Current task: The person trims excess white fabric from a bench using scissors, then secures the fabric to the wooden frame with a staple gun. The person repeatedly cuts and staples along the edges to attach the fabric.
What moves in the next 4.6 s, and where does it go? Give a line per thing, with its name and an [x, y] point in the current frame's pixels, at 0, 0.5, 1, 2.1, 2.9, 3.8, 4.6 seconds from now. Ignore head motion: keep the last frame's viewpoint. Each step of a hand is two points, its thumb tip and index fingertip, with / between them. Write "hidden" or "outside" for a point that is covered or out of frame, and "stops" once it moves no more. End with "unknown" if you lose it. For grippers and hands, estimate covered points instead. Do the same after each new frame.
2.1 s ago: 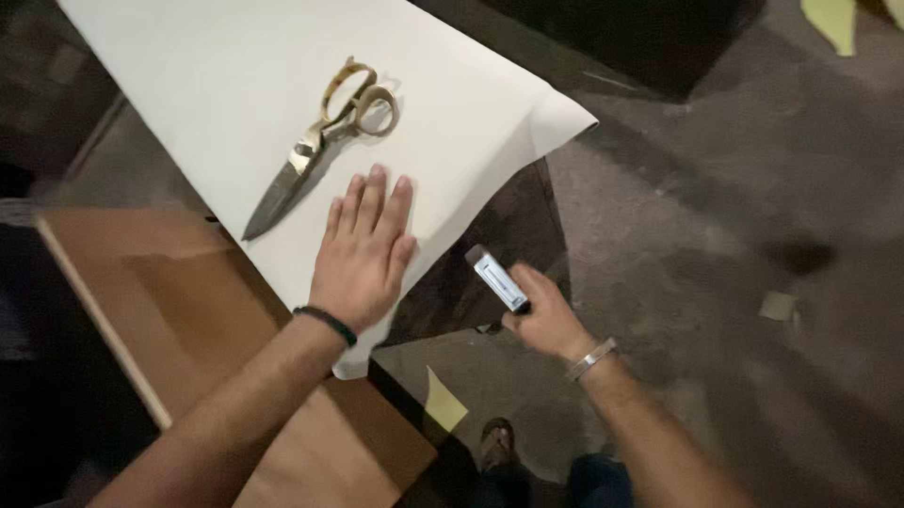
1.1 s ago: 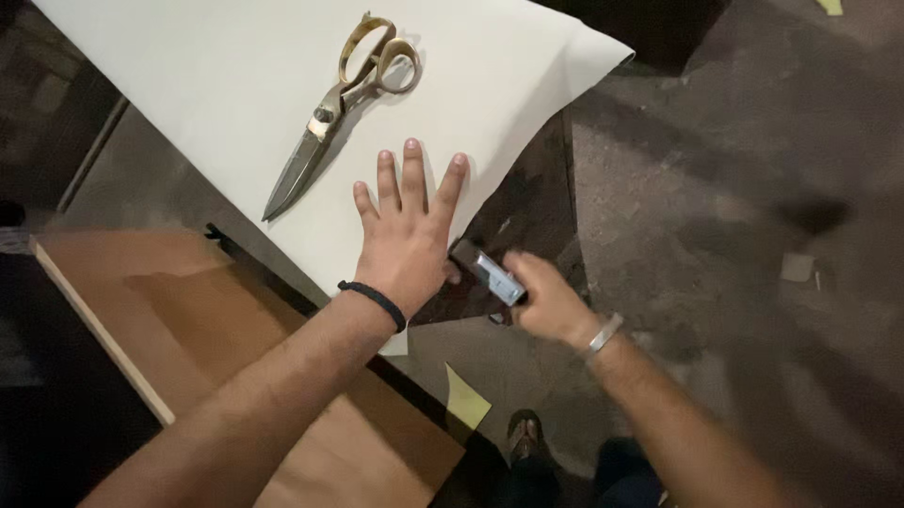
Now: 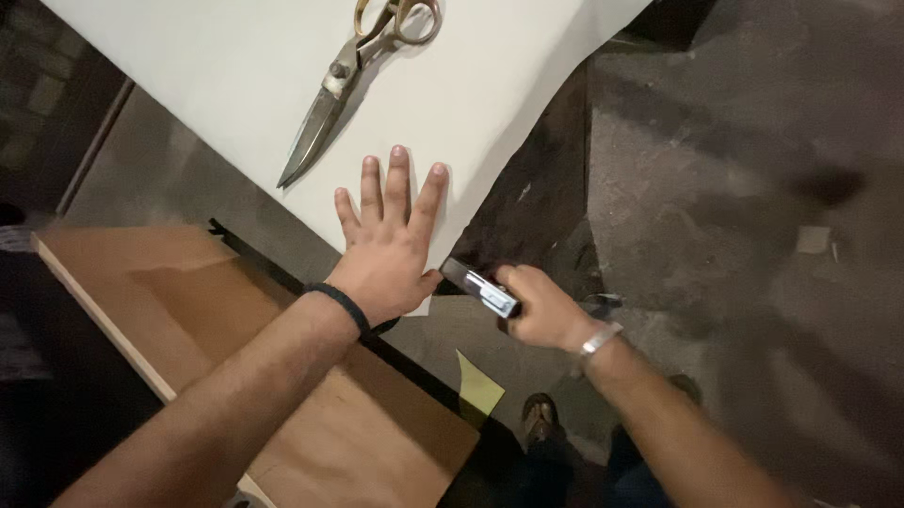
chrome staple gun with red handle: [480, 289] [518, 260] [409, 112] [413, 110] [447, 340] [424, 346] [468, 297]
left hand: [434, 275]/[434, 167] [408, 287]/[438, 238] [421, 299]/[428, 284] [431, 274]/[408, 198] [421, 276]/[400, 205] [392, 268]/[401, 213] [399, 267]/[401, 213]
right hand: [494, 308]/[495, 289] [500, 301]/[520, 231] [391, 196]/[413, 136] [450, 247]/[467, 190] [439, 366]/[445, 330] [426, 371]/[420, 338] [457, 315]/[466, 307]

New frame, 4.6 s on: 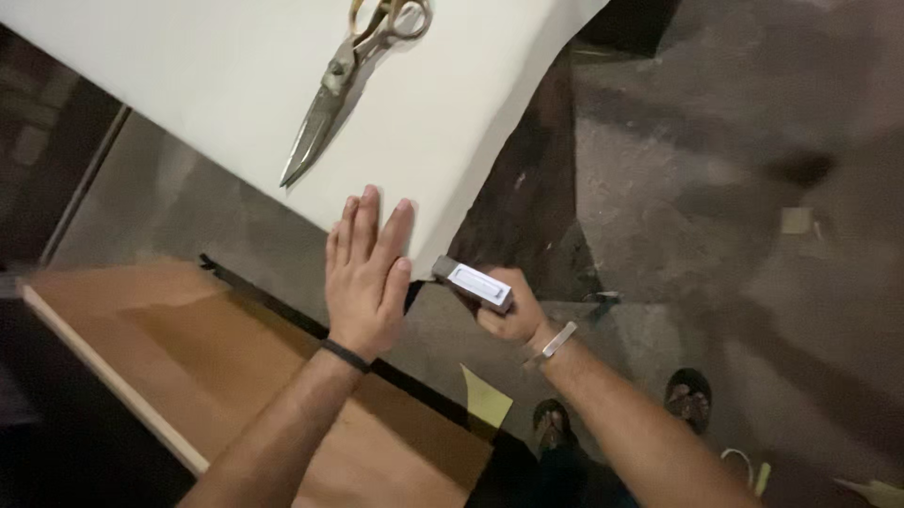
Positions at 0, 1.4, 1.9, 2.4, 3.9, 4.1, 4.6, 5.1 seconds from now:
large brass-handled scissors: [340, 71] [340, 71] [340, 71] [350, 58] [614, 153] [611, 193] [567, 213] [574, 221]
chrome staple gun with red handle: [473, 285] [418, 43] [295, 4] [280, 30] stops
left hand: [405, 257]/[403, 206] [456, 11]/outside outside [540, 43]/[535, 28] [564, 40]/[552, 36] [577, 35]/[561, 30] [584, 35]/[570, 29] [599, 33]/[574, 26]
right hand: [464, 305]/[471, 296] [464, 97]/outside [340, 18]/[321, 19] [410, 53]/[418, 50] [608, 195]/[642, 184] [598, 230]/[627, 227] [539, 244]/[565, 254] [549, 261]/[584, 277]

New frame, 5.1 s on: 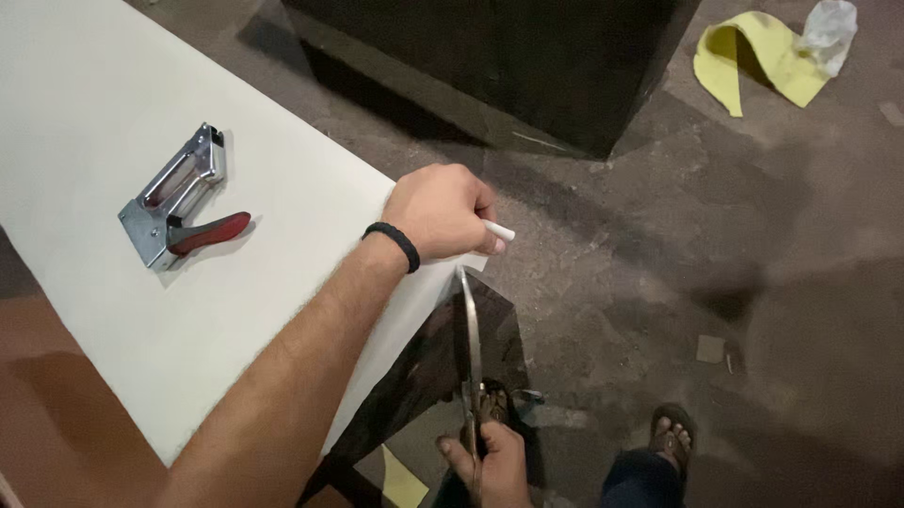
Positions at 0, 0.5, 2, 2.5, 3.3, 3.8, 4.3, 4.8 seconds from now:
large brass-handled scissors: [472, 389] [476, 393] [598, 317] [606, 324] [603, 343] [535, 385] [490, 397] [486, 399]
left hand: [497, 254]/[477, 236] [498, 253]/[484, 234] [466, 268]/[479, 269] [508, 286]/[514, 290] [414, 233]/[431, 216] [424, 216]/[426, 205] [434, 229]/[440, 219] [423, 246]/[440, 237]
right hand: [439, 434]/[472, 451] [439, 435]/[459, 454] [642, 371]/[681, 363] [658, 384]/[704, 375] [630, 396]/[672, 416] [576, 429]/[579, 485] [549, 432]/[526, 498] [562, 441]/[535, 507]

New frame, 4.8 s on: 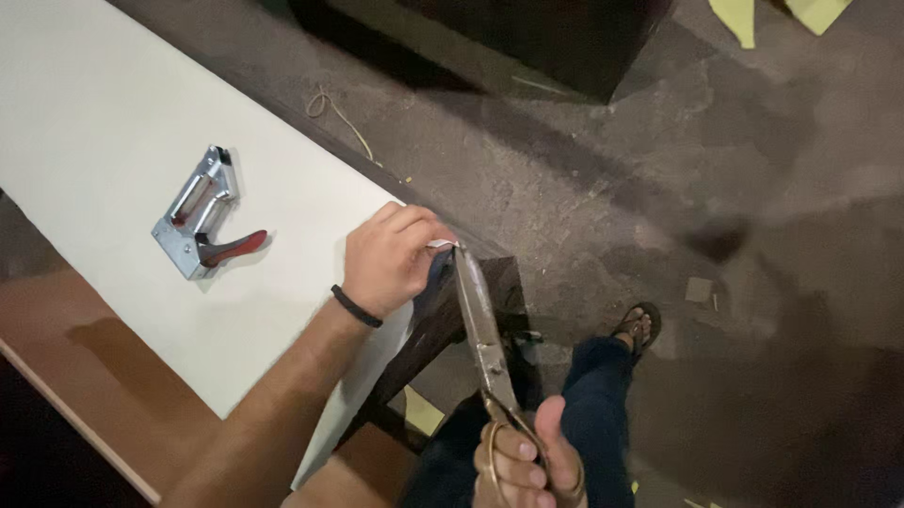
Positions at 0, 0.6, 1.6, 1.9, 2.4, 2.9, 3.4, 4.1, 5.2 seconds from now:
large brass-handled scissors: [493, 374] [497, 383] [497, 361] [502, 358] [510, 360] [515, 361] [516, 345] [439, 244] [271, 201]
left hand: [433, 245]/[448, 238] [448, 230]/[447, 232] [462, 292]/[476, 277] [455, 294]/[473, 282] [455, 298]/[472, 285] [460, 295]/[471, 286] [459, 297]/[472, 285] [481, 360]/[485, 345] [486, 240]/[486, 234]
right hand: [555, 404]/[532, 456] [559, 417]/[544, 463] [501, 401]/[501, 434] [528, 397]/[528, 444] [522, 406]/[538, 441] [519, 407]/[544, 439] [532, 386]/[547, 419] [468, 302]/[505, 287] [502, 266]/[521, 236]

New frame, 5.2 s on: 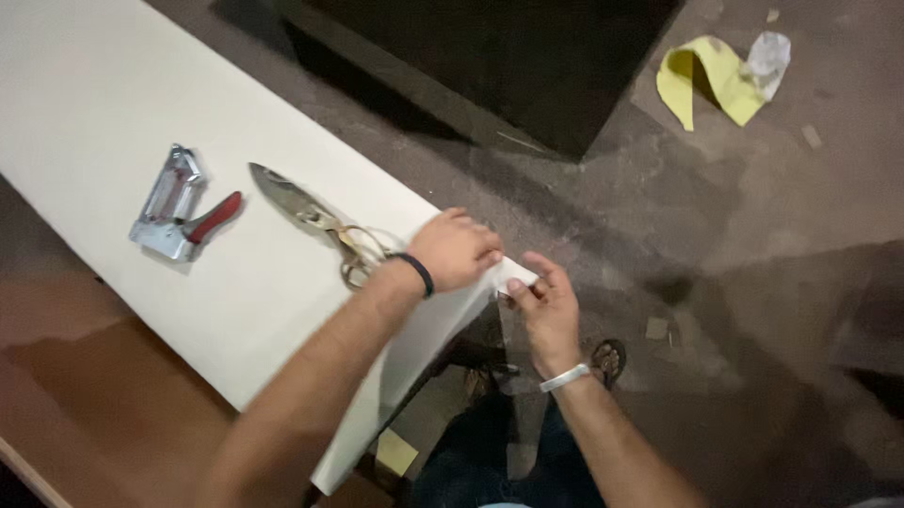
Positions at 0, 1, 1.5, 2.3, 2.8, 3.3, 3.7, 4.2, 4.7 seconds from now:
chrome staple gun with red handle: [175, 206] [175, 206] [175, 206] [175, 206] [172, 197] [479, 75] [508, 288] [500, 303] [500, 296]
left hand: [499, 259]/[495, 255] [498, 274]/[489, 271] [509, 257]/[493, 264] [502, 229]/[491, 231] [500, 223]/[493, 224] [484, 235]/[468, 230] [450, 210]/[441, 216] [452, 210]/[445, 217] [455, 210]/[451, 212]
right hand: [512, 282]/[525, 258] [495, 285]/[500, 284] [486, 261]/[474, 253] [302, 158]/[295, 137] [211, 231]/[167, 190] [503, 92]/[477, 88] [496, 242]/[487, 278] [473, 256]/[480, 290] [472, 254]/[495, 277]

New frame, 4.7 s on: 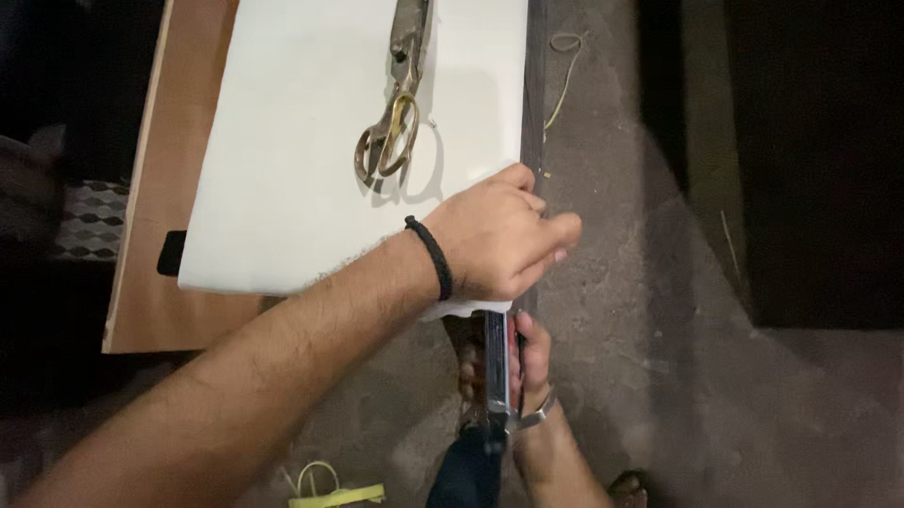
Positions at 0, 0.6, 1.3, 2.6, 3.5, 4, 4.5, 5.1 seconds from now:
chrome staple gun with red handle: [499, 375] [489, 400] [492, 394] [486, 390] [455, 369] [442, 369] [512, 393] [519, 389]
left hand: [555, 257]/[550, 252] [558, 256]/[547, 253] [554, 259]/[544, 254] [496, 338]/[529, 262] [482, 279]/[517, 234] [474, 299]/[514, 267] [481, 309]/[519, 282] [485, 322]/[520, 288]
right hand: [526, 310]/[518, 354] [546, 338]/[497, 364] [538, 322]/[473, 350] [465, 419]/[494, 382] [436, 375]/[460, 371] [427, 378]/[449, 371] [510, 430]/[535, 395] [517, 405]/[542, 393]

